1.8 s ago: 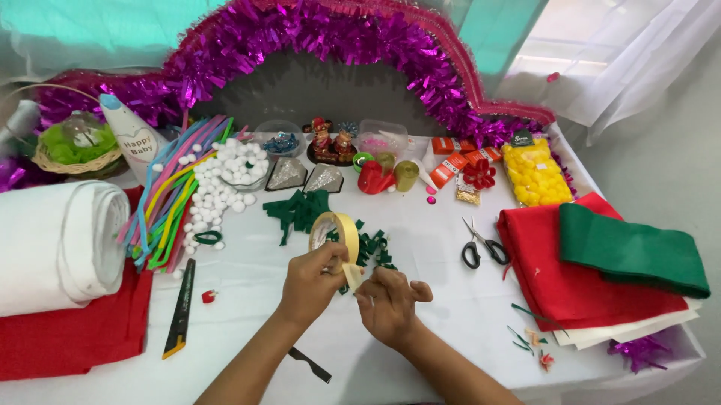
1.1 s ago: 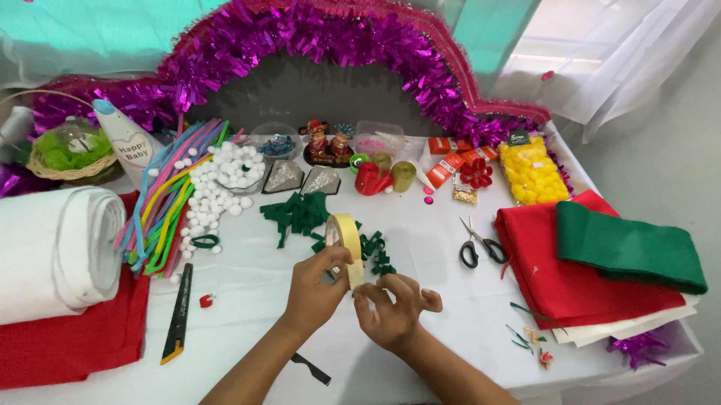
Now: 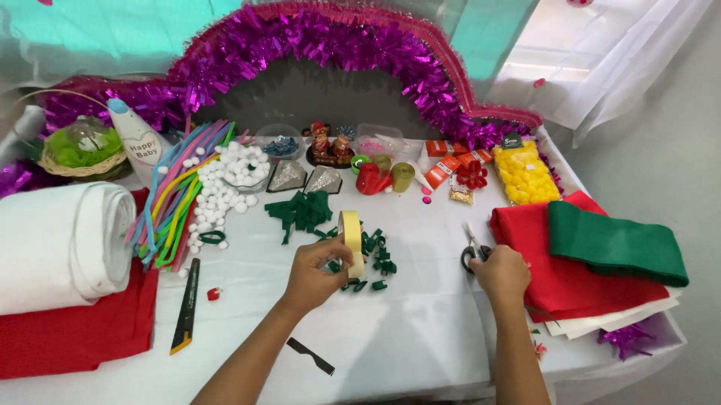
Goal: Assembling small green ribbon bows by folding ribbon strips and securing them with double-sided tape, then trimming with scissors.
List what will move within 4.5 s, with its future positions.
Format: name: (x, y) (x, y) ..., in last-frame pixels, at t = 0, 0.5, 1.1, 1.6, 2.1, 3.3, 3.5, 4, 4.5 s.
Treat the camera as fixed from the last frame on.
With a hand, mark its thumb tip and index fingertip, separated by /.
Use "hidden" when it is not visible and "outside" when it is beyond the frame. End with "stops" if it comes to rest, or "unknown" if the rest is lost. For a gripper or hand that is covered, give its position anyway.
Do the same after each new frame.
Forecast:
roll of yellowish double-sided tape: (349, 241) (348, 241) (356, 246) (360, 249) (370, 254) (397, 261) (409, 255) (390, 254) (344, 307)
black-handled scissors: (474, 247) (396, 253) (394, 259) (397, 266) (420, 244) (444, 238) (464, 234) (443, 236) (383, 283)
small piece of yellowish tape: hidden hidden hidden hidden hidden (347, 231) (342, 224) (328, 222) (344, 239)
left hand: (360, 270)/(352, 264) (361, 273)/(351, 261) (363, 281)/(362, 266) (359, 276)/(366, 267) (375, 293)/(383, 292) (345, 255)/(343, 233) (338, 245)/(336, 226) (320, 242)/(323, 224) (343, 243)/(339, 240)
right hand: (472, 263)/(489, 260) (400, 269)/(413, 242) (390, 267)/(408, 259) (409, 265)/(417, 276) (399, 270)/(402, 251) (411, 253)/(419, 243) (431, 247)/(436, 239) (411, 251)/(416, 242) (361, 299)/(371, 284)

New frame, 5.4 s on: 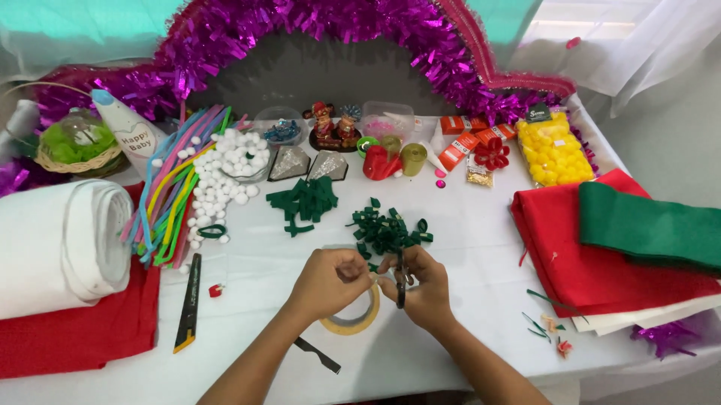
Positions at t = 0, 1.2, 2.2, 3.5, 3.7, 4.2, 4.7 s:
black-handled scissors: (400, 277) (389, 260) (373, 284) (375, 277) (377, 275) (369, 280) (367, 285)
small piece of yellowish tape: hidden (355, 265) (338, 258) (338, 260) (331, 247) (324, 237) (308, 231)
left hand: (372, 277)/(366, 281) (345, 263)/(347, 269) (346, 258)/(334, 259) (350, 259)/(336, 260) (339, 251)/(329, 246) (333, 250)/(321, 234) (321, 241)/(306, 229)
right hand: (378, 280)/(407, 275) (370, 261)/(374, 257) (356, 300)/(396, 295) (359, 290)/(398, 294) (361, 287)/(400, 291) (361, 288)/(390, 293) (359, 295)/(384, 290)

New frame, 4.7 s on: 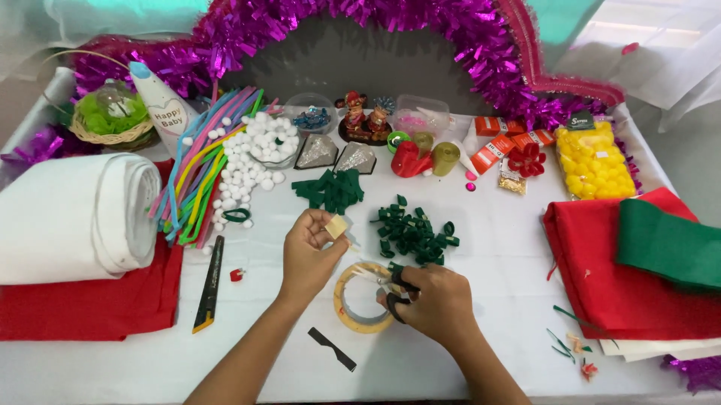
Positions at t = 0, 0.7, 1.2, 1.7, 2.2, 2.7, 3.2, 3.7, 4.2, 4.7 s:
black-handled scissors: (390, 287) (410, 263) (398, 273) (394, 273) (394, 274) (397, 275) (397, 277) (397, 286) stops
small piece of yellowish tape: (336, 227) (353, 239) (356, 235) (359, 247) (357, 244) (344, 229) (358, 241) (375, 259) (376, 261) (356, 243)
left hand: (348, 238)/(333, 225) (355, 266)/(354, 239) (353, 259)/(353, 236) (354, 272)/(360, 248) (353, 271)/(360, 246) (347, 252)/(342, 229) (362, 243)/(353, 242) (378, 261)/(370, 260) (379, 259)/(370, 259) (367, 251)/(353, 240)
right hand: (381, 297)/(407, 294) (399, 275)/(429, 286) (388, 286)/(417, 291) (385, 287)/(407, 289) (386, 289)/(407, 289) (388, 288)/(405, 285) (383, 295)/(410, 300) (380, 300)/(417, 300) (380, 295)/(417, 304) (379, 292)/(418, 299)

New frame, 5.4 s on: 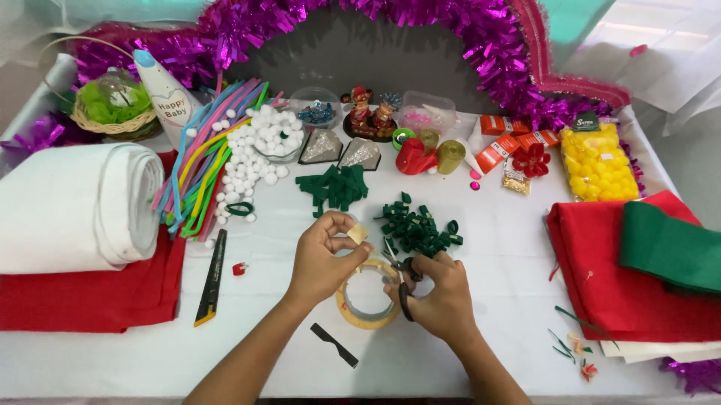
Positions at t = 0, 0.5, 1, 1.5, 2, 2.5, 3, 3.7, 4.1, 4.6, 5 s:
right hand: (388, 288)/(415, 289) (389, 284)/(413, 286) (393, 282)/(416, 285) (394, 281)/(418, 284) (394, 276)/(420, 285) (400, 275)/(416, 280) (388, 284)/(417, 290) (388, 283)/(416, 286) (399, 275)/(414, 274) (404, 274)/(421, 286) (390, 284)/(414, 285)

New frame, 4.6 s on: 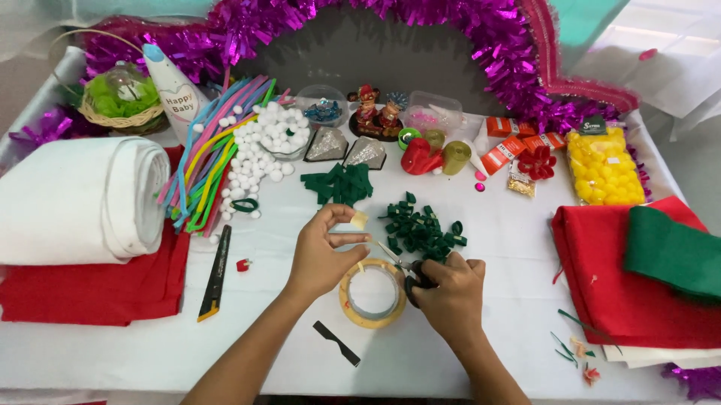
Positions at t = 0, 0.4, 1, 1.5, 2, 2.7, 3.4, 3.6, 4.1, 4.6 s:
black-handled scissors: (407, 270) (403, 270) (403, 270) (404, 271) (418, 270) (416, 283) (417, 275) (418, 274) (421, 270) (424, 266)
small piece of yellowish tape: (359, 220) (365, 222) (364, 221) (364, 220) (364, 220) (389, 241) (372, 226) stops
left hand: (369, 248)/(357, 218) (373, 251)/(363, 220) (366, 251)/(361, 219) (364, 252)/(360, 219) (364, 252)/(361, 220) (385, 266)/(388, 239) (365, 252)/(369, 224) (368, 254)/(370, 225) (372, 257)/(371, 224) (372, 258)/(371, 225)
right hand: (409, 275)/(425, 286) (394, 284)/(419, 285) (405, 278)/(422, 279) (408, 281)/(422, 284) (403, 276)/(427, 280) (396, 283)/(407, 286) (401, 295)/(400, 284) (402, 293)/(401, 282) (401, 284)/(402, 282) (403, 275)/(401, 277)

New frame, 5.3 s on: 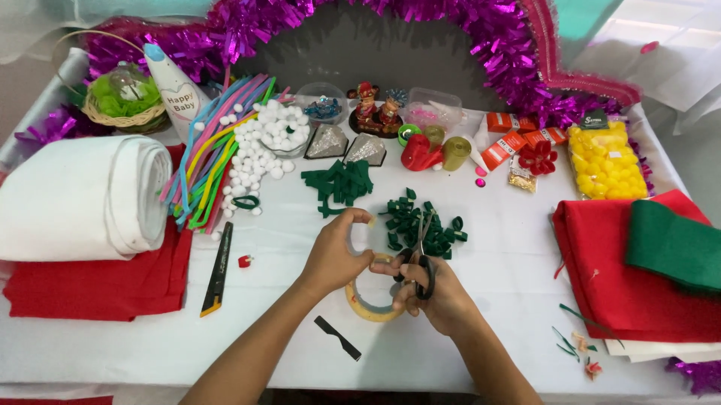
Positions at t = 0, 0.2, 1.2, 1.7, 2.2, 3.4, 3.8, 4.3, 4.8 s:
black-handled scissors: (419, 258) (419, 258) (431, 266) (429, 271) (442, 263) (403, 273) stops
small piece of yellowish tape: (372, 220) (372, 221) (378, 232) (397, 267) (405, 264) (384, 245) (384, 244) (381, 244) (372, 241)
left hand: (371, 252)/(370, 221) (370, 252)/(370, 222) (377, 244)/(375, 228) (395, 274)/(399, 263) (398, 271)/(393, 236) (384, 247)/(368, 230) (383, 247)/(369, 230) (383, 246)/(369, 230) (376, 240)/(368, 225)
right hand: (401, 265)/(397, 267) (401, 267)/(396, 270) (409, 264)/(412, 258) (409, 271)/(415, 269) (413, 265)/(423, 263) (384, 286)/(412, 292) (385, 286)/(411, 293) (387, 284)/(420, 297) (390, 277)/(412, 285)

